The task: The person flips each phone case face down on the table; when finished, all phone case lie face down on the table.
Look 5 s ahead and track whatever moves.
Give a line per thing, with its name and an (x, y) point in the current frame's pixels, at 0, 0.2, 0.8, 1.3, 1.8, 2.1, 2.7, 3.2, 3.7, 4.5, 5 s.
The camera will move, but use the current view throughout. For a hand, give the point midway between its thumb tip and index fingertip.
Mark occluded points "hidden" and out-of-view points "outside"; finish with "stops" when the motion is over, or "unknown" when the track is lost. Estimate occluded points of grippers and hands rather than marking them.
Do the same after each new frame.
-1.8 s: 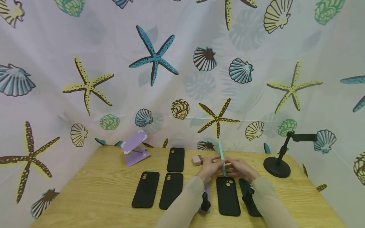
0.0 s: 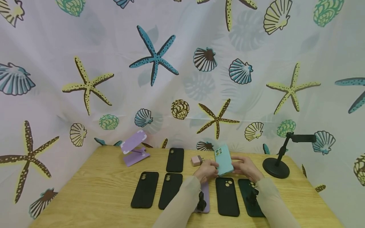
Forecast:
left hand: (205, 162) (205, 163) (204, 162) (203, 162) (206, 164) (206, 172) (208, 181) (206, 181) (207, 178) (209, 174) (212, 176)
right hand: (217, 155) (217, 157) (217, 161) (218, 162) (219, 163) (220, 172) (221, 182) (220, 182) (218, 183) (212, 179) (210, 176)

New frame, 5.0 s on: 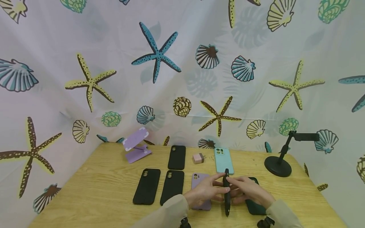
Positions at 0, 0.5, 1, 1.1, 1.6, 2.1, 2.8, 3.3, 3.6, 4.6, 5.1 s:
left hand: (214, 174) (214, 179) (212, 178) (211, 179) (210, 178) (209, 177) (222, 179) (230, 182) (229, 181) (232, 174) (236, 176)
right hand: (212, 173) (216, 171) (221, 174) (221, 175) (221, 177) (222, 177) (239, 180) (245, 188) (245, 189) (240, 181) (239, 180)

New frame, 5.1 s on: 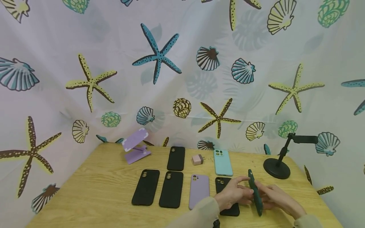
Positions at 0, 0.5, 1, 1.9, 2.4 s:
right hand: (238, 181) (239, 179) (244, 176) (245, 182) (244, 184)

